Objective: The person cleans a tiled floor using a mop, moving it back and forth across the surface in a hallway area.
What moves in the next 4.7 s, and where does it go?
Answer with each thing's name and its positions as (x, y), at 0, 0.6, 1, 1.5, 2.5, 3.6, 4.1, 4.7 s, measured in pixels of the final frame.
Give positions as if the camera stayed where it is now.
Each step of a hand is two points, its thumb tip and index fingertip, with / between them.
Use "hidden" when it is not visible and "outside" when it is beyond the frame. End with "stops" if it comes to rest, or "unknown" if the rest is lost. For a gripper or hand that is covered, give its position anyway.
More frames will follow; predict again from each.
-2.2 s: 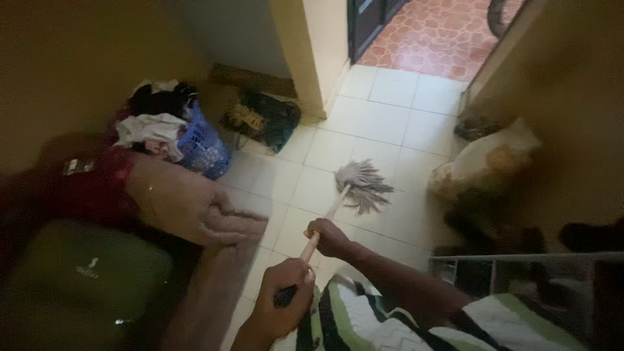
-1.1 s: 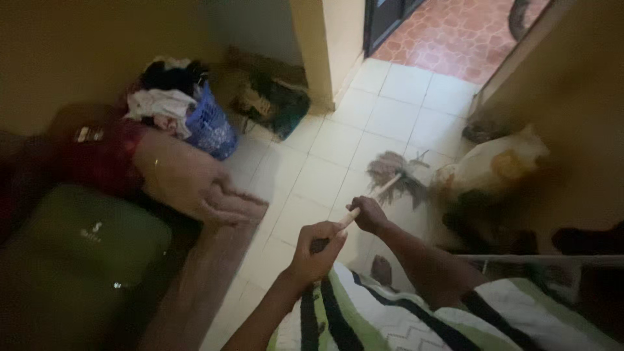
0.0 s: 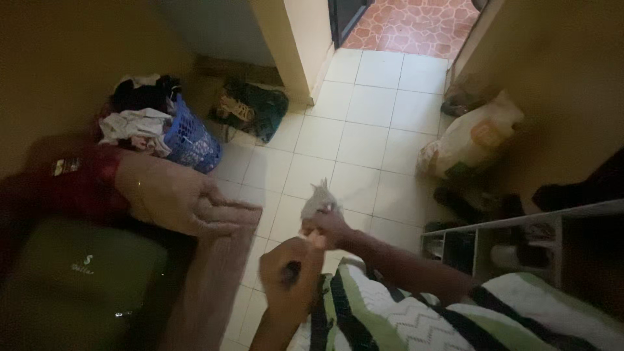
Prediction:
string mop with wooden handle: (321, 206) (333, 165) (335, 197) (350, 132) (285, 163) (361, 134) (367, 186) (386, 127)
left hand: (312, 243)/(310, 262) (309, 252)/(301, 266) (309, 264)/(308, 278) (352, 212)/(335, 223) (301, 246)/(291, 260) (353, 222)/(339, 233) (307, 216)/(302, 218) (382, 184)/(366, 198)
right hand: (311, 246)/(307, 233) (307, 224)/(312, 219) (299, 240)/(313, 242) (330, 192)/(339, 187) (287, 222)/(289, 216) (332, 200)/(334, 194) (312, 220)/(314, 218) (350, 179)/(356, 179)

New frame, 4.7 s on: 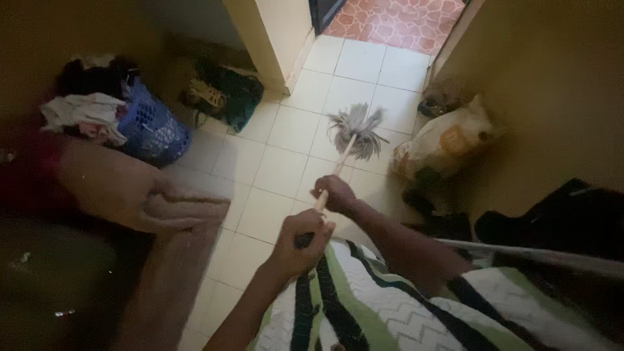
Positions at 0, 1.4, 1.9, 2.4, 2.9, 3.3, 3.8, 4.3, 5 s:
string mop with wooden handle: (349, 147) (297, 116) (337, 37) (331, 78) (317, 51) (285, 112) (307, 88) (349, 95) (383, 50)
left hand: (330, 224)/(312, 238) (260, 145)/(254, 160) (330, 88)/(322, 102) (293, 115)/(292, 125) (314, 87)/(310, 98) (229, 145)/(231, 166) (287, 130)/(280, 143) (274, 102)/(281, 118) (356, 99)/(348, 111)
right hand: (313, 193)/(320, 193) (261, 162)/(278, 167) (320, 114)/(327, 109) (297, 144)/(306, 144) (302, 115)/(310, 116) (257, 167)/(251, 167) (292, 144)/(294, 144) (297, 148)/(296, 144) (340, 122)/(347, 124)

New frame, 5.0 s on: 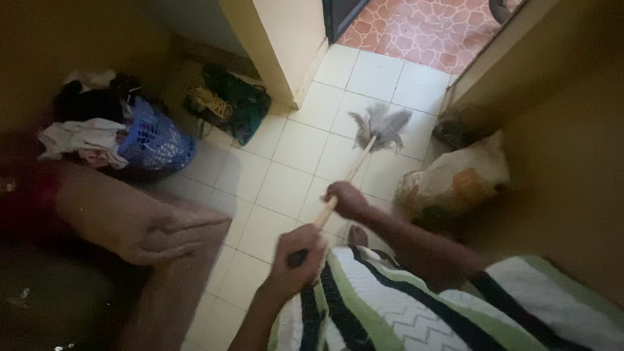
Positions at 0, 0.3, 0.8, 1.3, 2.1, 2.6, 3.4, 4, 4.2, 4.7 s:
string mop with wooden handle: (370, 145) (349, 198) (418, 114) (385, 167) (344, 182) (340, 130) (290, 185) (255, 265) (277, 214) (292, 244)
left hand: (322, 241)/(313, 251) (268, 265)/(274, 269) (400, 177)/(388, 184) (377, 205)/(370, 218) (295, 220)/(297, 219) (325, 206)/(328, 221) (253, 291)/(246, 301) outside (233, 299)/(227, 315) (216, 324)/(217, 336)
right hand: (324, 199)/(331, 201) (304, 247)/(301, 239) (379, 157)/(385, 151) (342, 207)/(343, 201) (307, 225)/(305, 218) (315, 186)/(318, 182) (284, 220)/(284, 217) (231, 282)/(237, 279) (266, 233)/(271, 229) (263, 271)/(270, 266)

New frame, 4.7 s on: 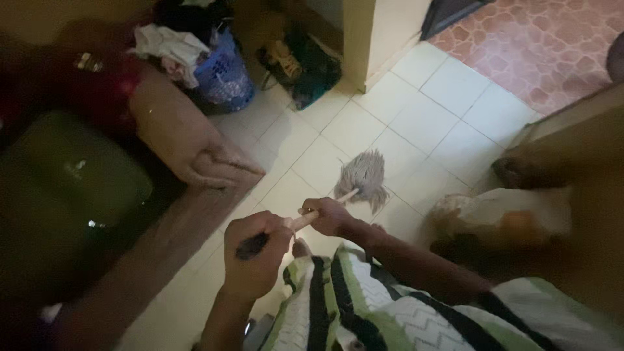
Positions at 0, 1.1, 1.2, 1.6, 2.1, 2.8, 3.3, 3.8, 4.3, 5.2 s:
string mop with wooden handle: (352, 193) (258, 184) (256, 178) (283, 222) (349, 149) (430, 139) (413, 179) (435, 95) (370, 154) (332, 178)
left hand: (285, 227)/(283, 237) (256, 278)/(244, 294) (261, 276)/(250, 292) (186, 280)/(187, 295) (312, 219)/(299, 235) (426, 195)/(414, 203) (357, 218)/(356, 225) (409, 155)/(404, 164) (326, 242)/(327, 244) (309, 254)/(299, 264)
right hand: (301, 214)/(308, 213) (256, 221)/(265, 218) (256, 217)/(265, 214) (246, 245)/(256, 241) (314, 182)/(323, 183) (391, 165)/(395, 167) (346, 201)/(355, 208) (386, 141)/(392, 140) (312, 214)/(324, 217) (298, 218)/(308, 217)

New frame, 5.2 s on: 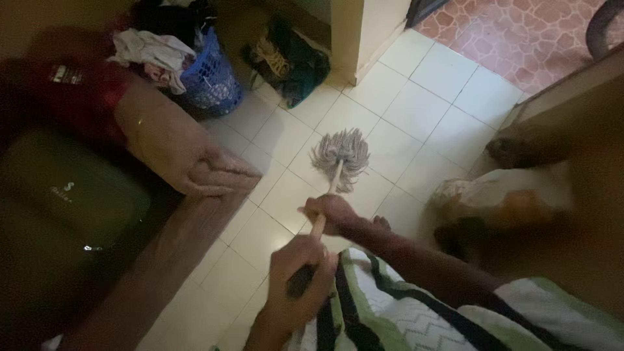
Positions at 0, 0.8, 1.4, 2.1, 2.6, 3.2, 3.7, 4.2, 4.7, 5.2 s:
string mop with wooden handle: (338, 172) (372, 192) (364, 193) (385, 159) (391, 142) (407, 191) (443, 138) (392, 182) (458, 146) (479, 154)
left hand: (326, 252)/(316, 264) (352, 235)/(343, 253) (341, 263)/(323, 276) (349, 243)/(332, 253) (396, 199)/(380, 204) (333, 218)/(333, 221) (432, 222)/(403, 223) (305, 220)/(306, 230) (434, 189)/(424, 199) (418, 208)/(407, 218)
right hand: (304, 216)/(314, 214) (329, 213)/(334, 208) (315, 220)/(320, 222) (327, 198)/(338, 203) (350, 165)/(359, 174) (333, 211)/(340, 216) (388, 175)/(396, 177) (318, 210)/(325, 211) (389, 170)/(395, 172) (389, 186)/(394, 184)

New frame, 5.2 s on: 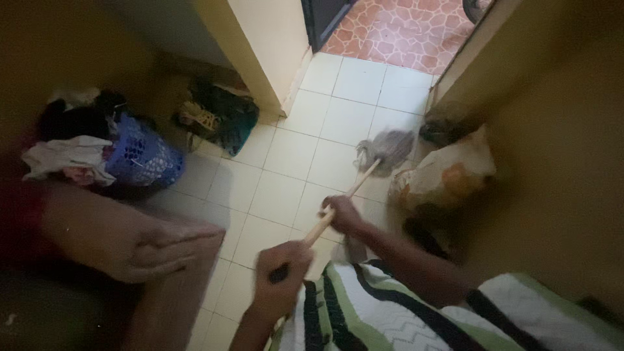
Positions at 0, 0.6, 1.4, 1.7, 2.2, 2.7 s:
string mop with wooden handle: (372, 168) (314, 159) (275, 202) (289, 165) (217, 232) (275, 220)
left hand: (306, 253)/(301, 265) (303, 242)/(290, 256) (244, 285)/(230, 305) (277, 261)/(267, 278) (200, 335)/outside (207, 306)/(211, 325)
right hand: (321, 214)/(325, 211) (300, 196)/(302, 189) (263, 239)/(275, 237) (282, 211)/(290, 208) (211, 284)/(230, 278) (262, 252)/(267, 250)

